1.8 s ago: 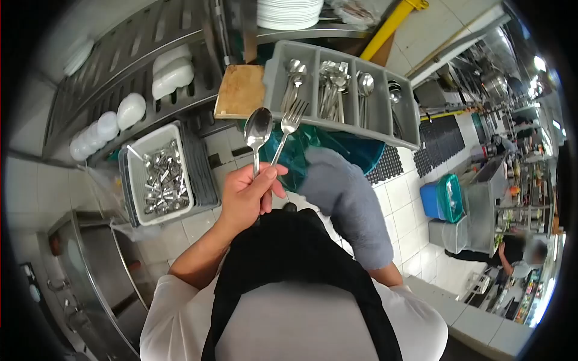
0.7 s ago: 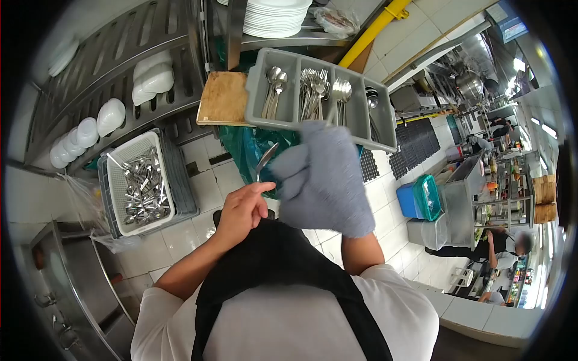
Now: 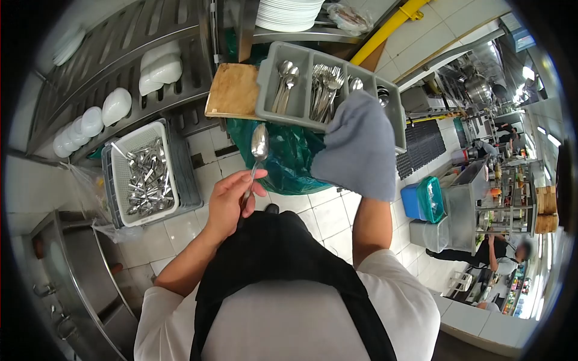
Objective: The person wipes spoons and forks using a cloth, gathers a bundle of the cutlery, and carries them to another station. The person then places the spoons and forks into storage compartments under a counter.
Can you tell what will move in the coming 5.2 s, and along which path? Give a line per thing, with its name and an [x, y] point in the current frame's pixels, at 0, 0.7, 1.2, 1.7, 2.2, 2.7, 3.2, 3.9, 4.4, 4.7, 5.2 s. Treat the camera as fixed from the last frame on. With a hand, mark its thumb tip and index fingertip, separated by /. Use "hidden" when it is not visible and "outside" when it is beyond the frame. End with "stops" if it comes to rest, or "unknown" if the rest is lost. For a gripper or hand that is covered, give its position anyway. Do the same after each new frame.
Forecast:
grey-blue cloth: [359, 146] [321, 163] [296, 182] [314, 174] [329, 175] [317, 155] [349, 204] [380, 207] [382, 202] [393, 202] [395, 197]
metal spoon: [256, 165] [276, 163] [267, 155] [271, 162] [303, 142] [286, 92] [288, 84] stops
left hand: [248, 177]/[263, 173] [277, 177]/[281, 178] [263, 177]/[268, 177] [268, 183]/[272, 183] [279, 195]/[281, 201] [269, 179]/[268, 178] [319, 127]/[317, 120] [331, 102]/[326, 101] [329, 94]/[323, 92] [340, 99]/[325, 93] [302, 141]/[300, 132]
right hand: [344, 124]/[345, 116] [298, 143]/[306, 129] [273, 170]/[276, 152] [285, 161]/[296, 142] [288, 148]/[304, 142] [290, 161]/[287, 145] [329, 197]/[323, 191] [365, 198]/[362, 189] [364, 197]/[362, 186] [374, 187]/[376, 175] [383, 199]/[388, 186]

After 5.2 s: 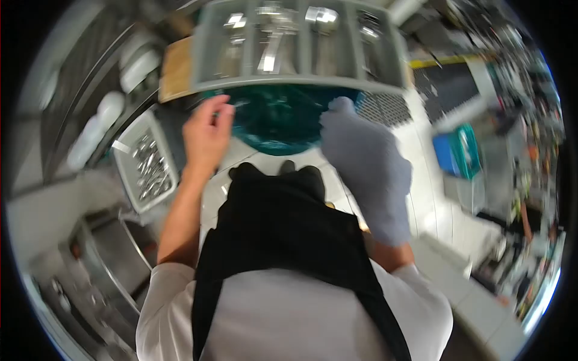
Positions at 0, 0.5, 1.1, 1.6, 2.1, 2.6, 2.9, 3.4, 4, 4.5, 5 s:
grey-blue cloth: [370, 167] [273, 128] [143, 106] [134, 107] [135, 107] [143, 106] [133, 111] [131, 116] stops
bundle of spoons and forks: hidden hidden [127, 153] [132, 164] [152, 143] [154, 143] [146, 146] [127, 164] [145, 189] [126, 195] [132, 180]
left hand: [229, 109]/[226, 99] [196, 175]/[189, 166] [132, 159]/[131, 155] [132, 160]/[133, 162] [159, 145]/[154, 149] [160, 142]/[157, 145] [146, 144]/[149, 146] [127, 159]/[129, 158] [151, 177]/[152, 176] [127, 194]/[128, 193] [130, 169]/[128, 179]
right hand: [348, 171]/[358, 150] [287, 145]/[292, 112] [146, 106]/[140, 79] [142, 106]/[139, 77] [144, 106]/[137, 76] [151, 105]/[143, 73] [140, 108]/[132, 84] [138, 110]/[128, 87] stops

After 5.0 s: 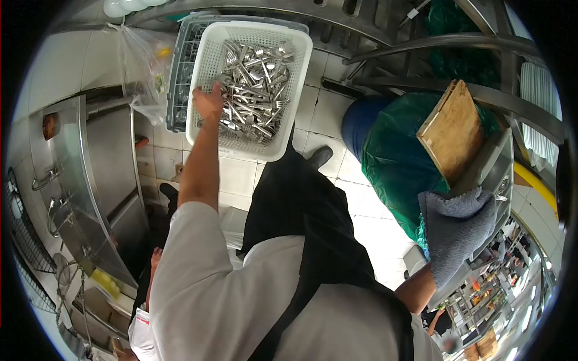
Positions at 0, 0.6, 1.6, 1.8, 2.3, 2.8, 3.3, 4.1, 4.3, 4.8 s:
grey-blue cloth: [456, 229] [456, 222] [455, 227] [454, 226] [456, 230] [456, 228] [457, 217] [457, 225] [455, 228] [457, 233]
bundle of spoons and forks: [208, 97] [221, 92] [232, 87] [228, 82] [216, 92] [215, 85] [242, 59] [209, 79] [221, 87] [222, 98]
left hand: [217, 83]/[199, 90] [243, 86]/[220, 97] [246, 88]/[239, 96] [246, 81]/[232, 88] [229, 91]/[220, 89] [227, 84]/[227, 87] [265, 61]/[247, 70] [233, 72]/[229, 69] [228, 84]/[228, 81] [234, 106]/[231, 109]
right hand: [445, 197]/[481, 196] [445, 191]/[480, 190] [445, 192]/[479, 192] [444, 191]/[478, 191] [446, 198]/[480, 196] [445, 196]/[479, 193] [445, 185]/[480, 181] [445, 193]/[481, 189] [441, 196]/[478, 192] [446, 200]/[481, 200]

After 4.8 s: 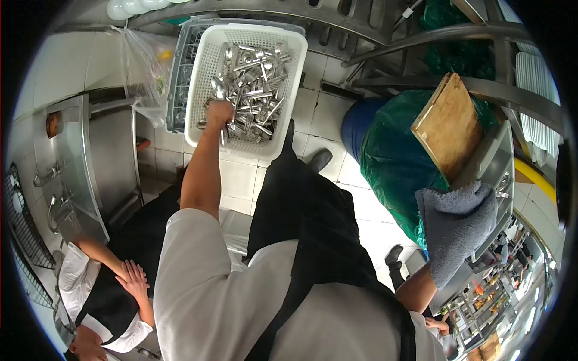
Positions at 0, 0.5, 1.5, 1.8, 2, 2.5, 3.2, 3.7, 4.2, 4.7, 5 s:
bundle of spoons and forks: [220, 99] [236, 111] [230, 93] [232, 92] [231, 96] [220, 99] [241, 100] [226, 125] [217, 133] [246, 104] [247, 74]
left hand: [232, 107]/[229, 110] [246, 112]/[245, 118] [241, 96]/[231, 101] [246, 100]/[240, 103] [238, 106]/[240, 108] [232, 106]/[223, 105] [237, 114]/[234, 107] [239, 127]/[239, 128] [228, 136]/[222, 147] [248, 115]/[238, 111] [255, 81]/[244, 86]
right hand: [442, 191]/[479, 188] [440, 193]/[475, 191] [437, 184]/[475, 180] [436, 184]/[476, 178] [439, 186]/[479, 182] [441, 191]/[482, 184] [447, 193]/[483, 187] [450, 197]/[484, 193] [451, 199]/[485, 195] [449, 195]/[484, 192] [448, 189]/[481, 186]

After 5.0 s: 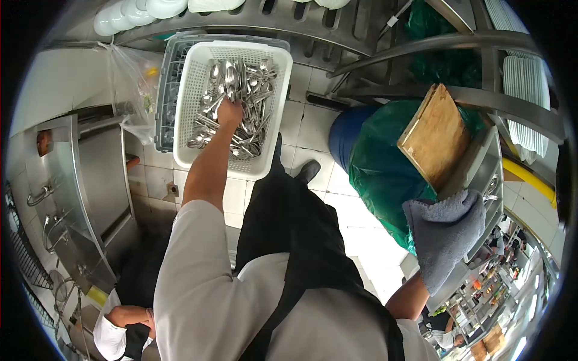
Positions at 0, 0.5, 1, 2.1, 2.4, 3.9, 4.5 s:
grey-blue cloth: [444, 234] [445, 225] [445, 229] [446, 236] [446, 241] [447, 241] [455, 253]
bundle of spoons and forks: [233, 92] [233, 74] [227, 80] [195, 96] [192, 101] [222, 125] [228, 140]
left hand: [241, 100]/[230, 104] [252, 84]/[234, 85] [242, 84]/[234, 91] [212, 85]/[210, 86] [213, 93]/[212, 92] [237, 134]/[233, 134] [235, 152]/[234, 158]
right hand: [434, 205]/[467, 201] [435, 197]/[468, 192] [438, 198]/[472, 194] [443, 202]/[485, 195] [447, 206]/[486, 200] [461, 207]/[481, 204] [473, 227]/[484, 226]

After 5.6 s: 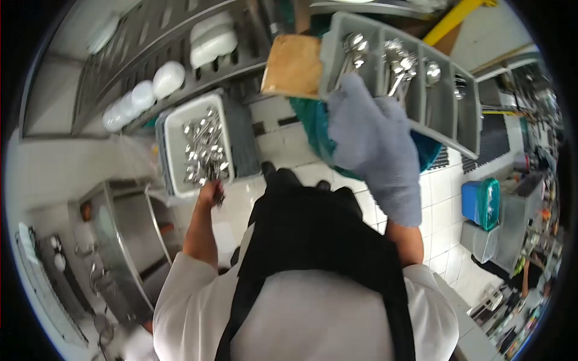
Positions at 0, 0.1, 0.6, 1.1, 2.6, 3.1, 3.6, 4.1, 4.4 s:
grey-blue cloth: [377, 146] [379, 157] [377, 195] [336, 188] [281, 186] [331, 184] [445, 165] [428, 124] [457, 187]
bundle of spoons and forks: [214, 179] [213, 175] [237, 185] [231, 167] [233, 159] [259, 160] [275, 165] [280, 176] [264, 164]
metal fork: hidden hidden [247, 185] [251, 163] hidden [319, 129] [453, 96] [404, 81] [408, 108]
left hand: [218, 180]/[218, 185] [220, 174]/[222, 179] [247, 188]/[249, 189] [249, 169]/[247, 169] [253, 176]/[255, 176] [286, 174]/[288, 172] [295, 181]/[298, 182] [298, 194]/[298, 186] [288, 178]/[287, 174]
right hand: [355, 125]/[361, 114] [353, 134]/[358, 124] [337, 185]/[337, 175] [314, 196]/[314, 187] [258, 168]/[264, 155] [305, 158]/[308, 154] [434, 141]/[435, 133] [418, 103]/[421, 94] [434, 174]/[441, 150]

